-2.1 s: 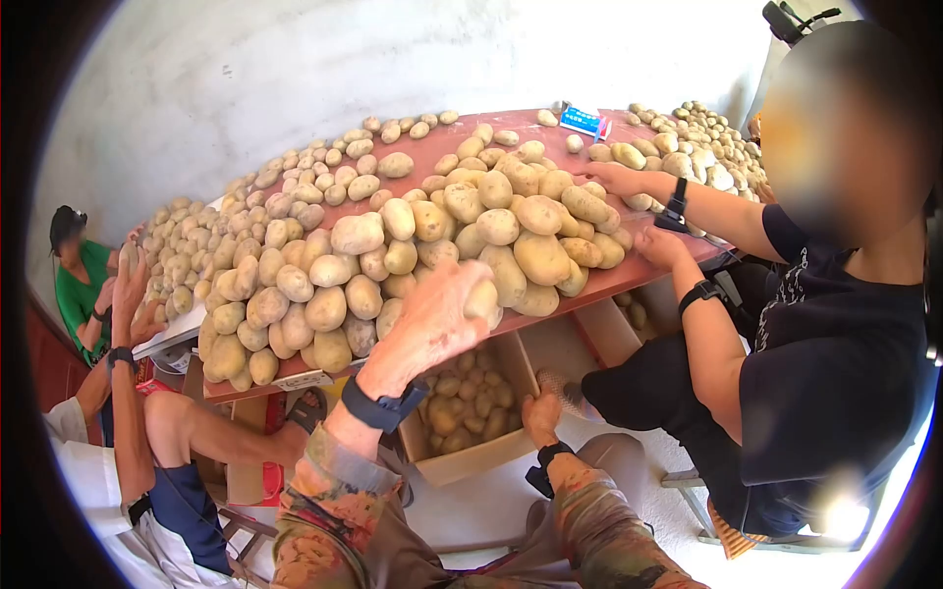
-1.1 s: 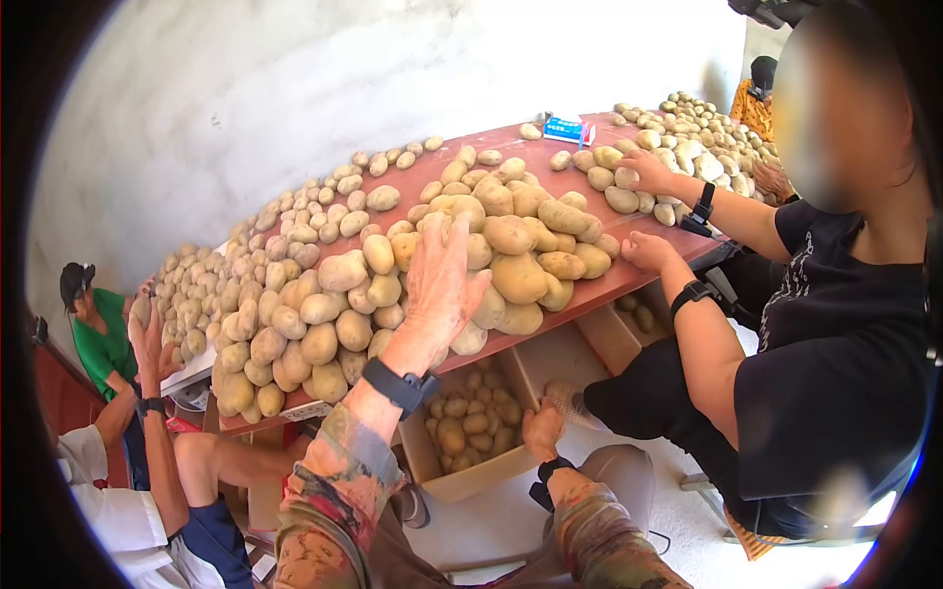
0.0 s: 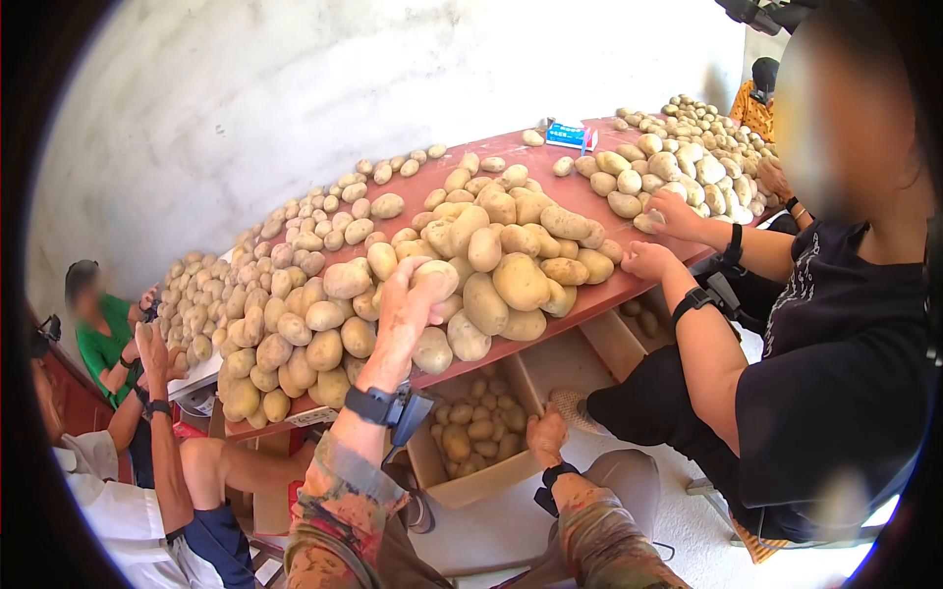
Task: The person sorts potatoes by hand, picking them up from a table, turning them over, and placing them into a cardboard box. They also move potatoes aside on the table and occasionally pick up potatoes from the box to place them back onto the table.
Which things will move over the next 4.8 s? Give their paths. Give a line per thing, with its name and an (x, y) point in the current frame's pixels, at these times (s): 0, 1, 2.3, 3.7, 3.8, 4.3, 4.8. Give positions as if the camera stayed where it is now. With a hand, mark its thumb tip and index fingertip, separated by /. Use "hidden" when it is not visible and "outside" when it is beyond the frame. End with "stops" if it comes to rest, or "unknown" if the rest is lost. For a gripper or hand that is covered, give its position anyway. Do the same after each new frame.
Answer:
round pale potato: (433, 278) (440, 309) hidden hidden hidden hidden hidden
large golden potato: (520, 280) (520, 280) (520, 280) (520, 280) (520, 280) (529, 283) (528, 371)
left hand: (437, 275)/(435, 266) (435, 333)/(434, 298) (479, 368)/(476, 342) (523, 311)/(531, 265) (526, 311)/(529, 263) (517, 311)/(526, 264) (522, 392)/(531, 346)

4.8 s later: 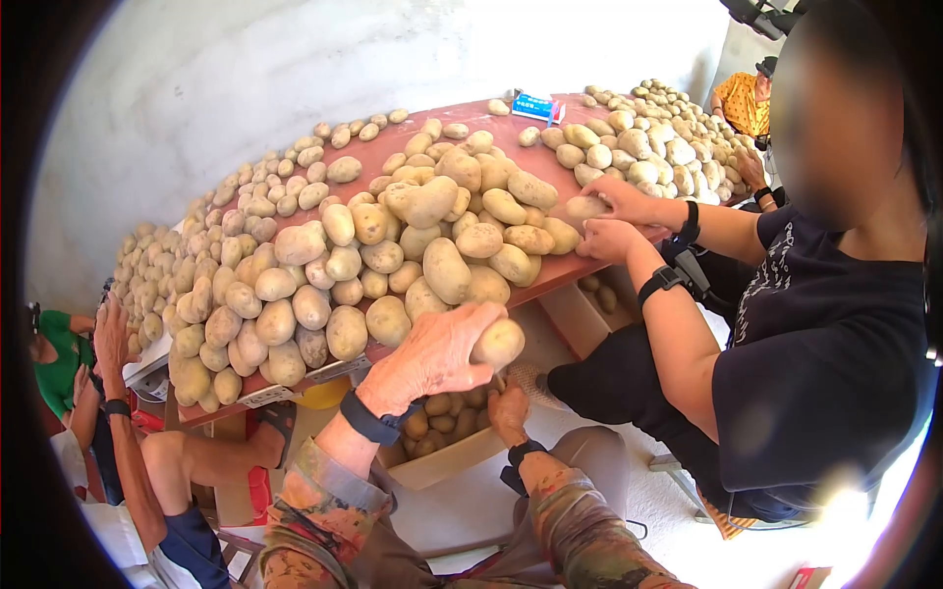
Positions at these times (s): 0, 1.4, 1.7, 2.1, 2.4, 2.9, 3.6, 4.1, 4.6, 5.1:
long pale potato: (446, 271) (425, 254) (408, 280) (448, 389) hidden hidden hidden hidden hidden hidden
speckled oval potato: (424, 300) (424, 300) (424, 300) (424, 300) (428, 300) (437, 306) (458, 392) hidden hidden hidden
round beige potato: (387, 320) (387, 320) (387, 320) (387, 320) (387, 320) (387, 320) (387, 320) (390, 323) (449, 384) hidden
left hand: (490, 367)/(499, 317) (438, 286)/(436, 241) (398, 283)/(397, 248) (446, 379)/(456, 352) (440, 327)/(436, 292) (442, 331)/(441, 284) (455, 400)/(467, 369) (394, 344)/(402, 301) (446, 409)/(464, 362) (363, 355)/(360, 319)

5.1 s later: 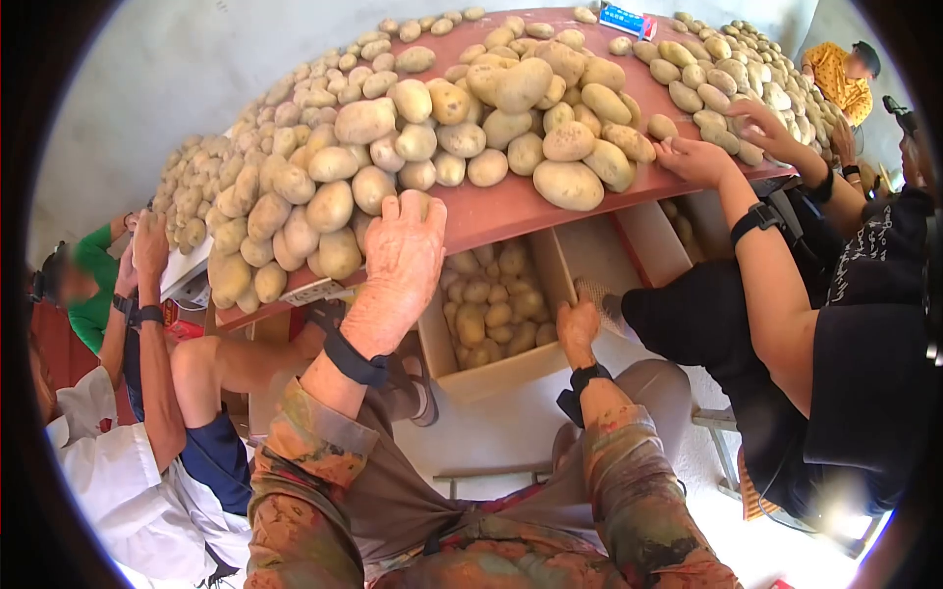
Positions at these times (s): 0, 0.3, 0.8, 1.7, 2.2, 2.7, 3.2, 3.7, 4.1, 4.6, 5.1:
small oblong yellow potato: hidden hidden hidden (458, 201) (458, 201) (458, 201) (458, 201) (473, 221) (466, 223) hidden hidden
left hand: (430, 246)/(432, 204) (421, 241)/(435, 201) (432, 239)/(450, 200) (459, 267)/(462, 213) (464, 275)/(467, 221) (459, 259)/(459, 206) (448, 223)/(445, 195) (477, 228)/(480, 199) (475, 230)/(472, 211) (493, 236)/(507, 187) (505, 251)/(526, 212)

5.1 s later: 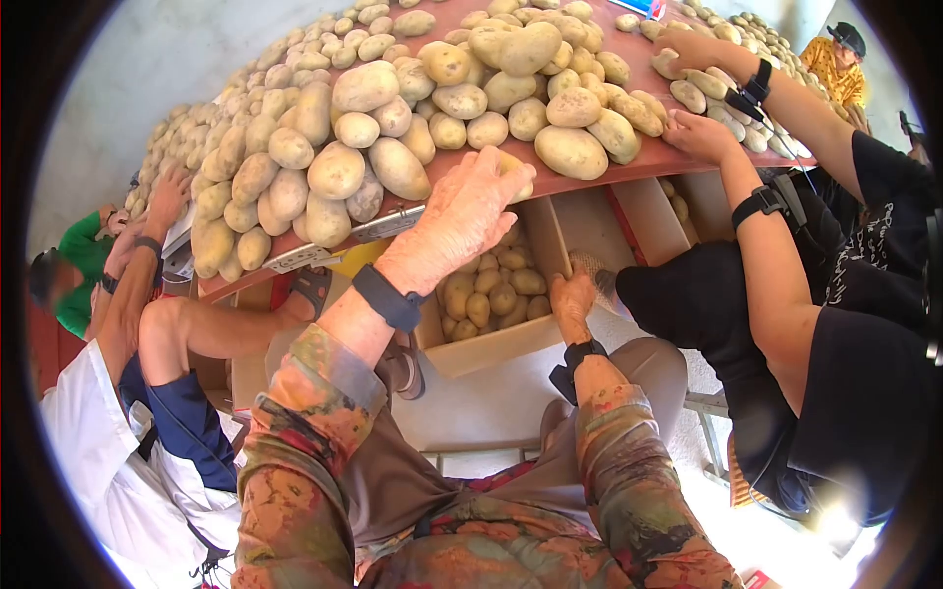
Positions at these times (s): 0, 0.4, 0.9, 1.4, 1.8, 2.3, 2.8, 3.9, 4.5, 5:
blemished yellow potato: (514, 178) (508, 221) hidden hidden hidden hidden hidden hidden hidden hidden
large pinkish tan potato: (365, 85) (365, 85) (365, 85) (365, 85) (365, 85) (365, 85) (365, 85) (365, 85) (361, 89) (386, 76)
left hand: (503, 217)/(528, 177) (505, 245)/(505, 231) (496, 236)/(494, 226) (401, 139)/(404, 127) (308, 177)/(309, 162) (286, 190)/(292, 174) (237, 195)/(242, 186) (304, 188)/(321, 180) (325, 180)/(345, 167) (332, 181)/(353, 164)
right hand: (558, 276)/(574, 263) (557, 276)/(572, 265) (558, 276)/(572, 265) (557, 281)/(574, 264) (548, 273)/(569, 250) (552, 275)/(556, 252) (468, 376)/(468, 356) (367, 104)/(358, 62) (376, 106)/(355, 70) (368, 102)/(382, 49)

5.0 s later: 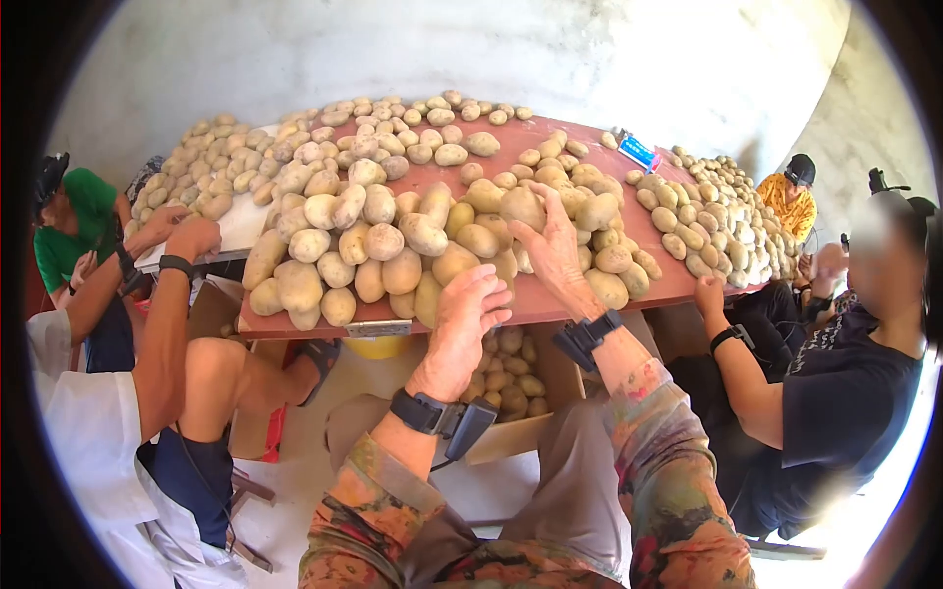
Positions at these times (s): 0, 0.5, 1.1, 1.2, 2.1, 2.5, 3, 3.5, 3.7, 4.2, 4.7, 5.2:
large pinkish tan potato: (523, 209) (537, 350) hidden hidden hidden hidden hidden hidden hidden hidden hidden hidden
light tan potato: hidden hidden hidden hidden (482, 233) (482, 235) (541, 327) hidden hidden hidden hidden hidden
large tan potato: (455, 264) (455, 264) (455, 264) (455, 264) (455, 264) (455, 264) (455, 264) (455, 264) (455, 264) (461, 266) (478, 278) (523, 351)
left hand: (489, 278)/(491, 269) (482, 274)/(487, 267) (457, 269)/(462, 258) (465, 272)/(469, 264) (453, 282)/(435, 274) (455, 282)/(436, 273) (427, 271)/(416, 260) (435, 272)/(421, 263) (443, 270)/(424, 258) (441, 266)/(419, 255) (434, 261)/(431, 254) (440, 268)/(436, 256)
right hand: (513, 227)/(531, 190) (536, 358)/(538, 332) (541, 337)/(539, 320) (539, 323)/(540, 305) (491, 259)/(470, 229) (489, 256)/(485, 222) (547, 332)/(548, 308) (548, 344)/(547, 322) (526, 314)/(526, 288) (465, 288)/(463, 245) (482, 296)/(483, 254) (529, 367)/(529, 327)

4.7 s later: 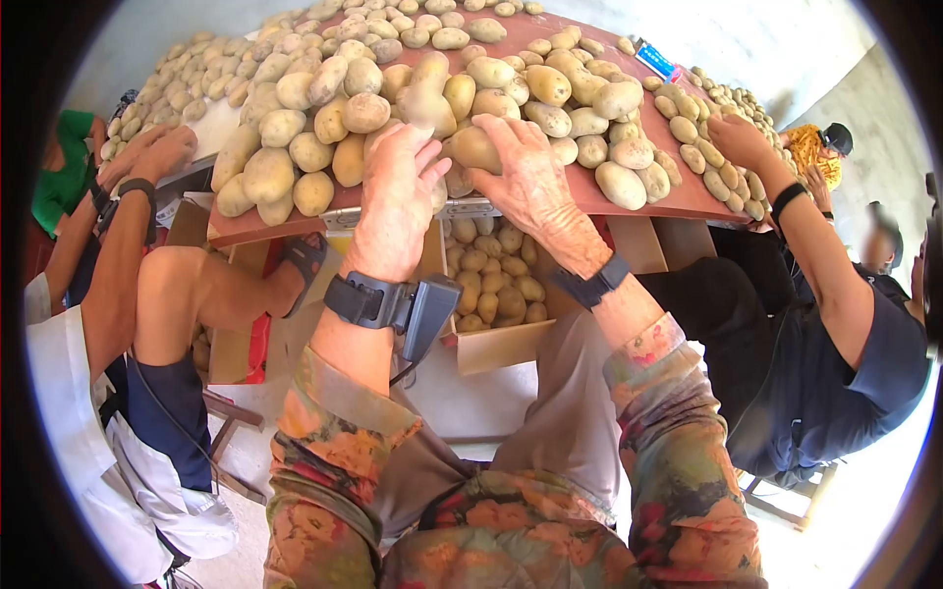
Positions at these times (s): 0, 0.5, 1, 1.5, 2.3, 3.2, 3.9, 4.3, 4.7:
large tan potato: (476, 149) (529, 241) hidden hidden hidden hidden hidden hidden hidden
spotted golden potato: (548, 84) (548, 84) (548, 84) (548, 84) (548, 84) (548, 84) (542, 77) (545, 82) (544, 250)
left hand: (422, 127)/(420, 125) (429, 135)/(426, 126) (447, 133)/(451, 133) (449, 133)/(447, 125) (458, 146)/(455, 138) (463, 147)/(462, 139) (475, 147)/(470, 140) stops
right hand: (481, 172)/(484, 121) (534, 262)/(537, 213) (545, 250)/(554, 222) (536, 278)/(542, 257) (532, 214)/(537, 185) (537, 199)/(537, 175) (546, 97)/(539, 77) (552, 99)/(547, 71) (549, 263)/(545, 229)

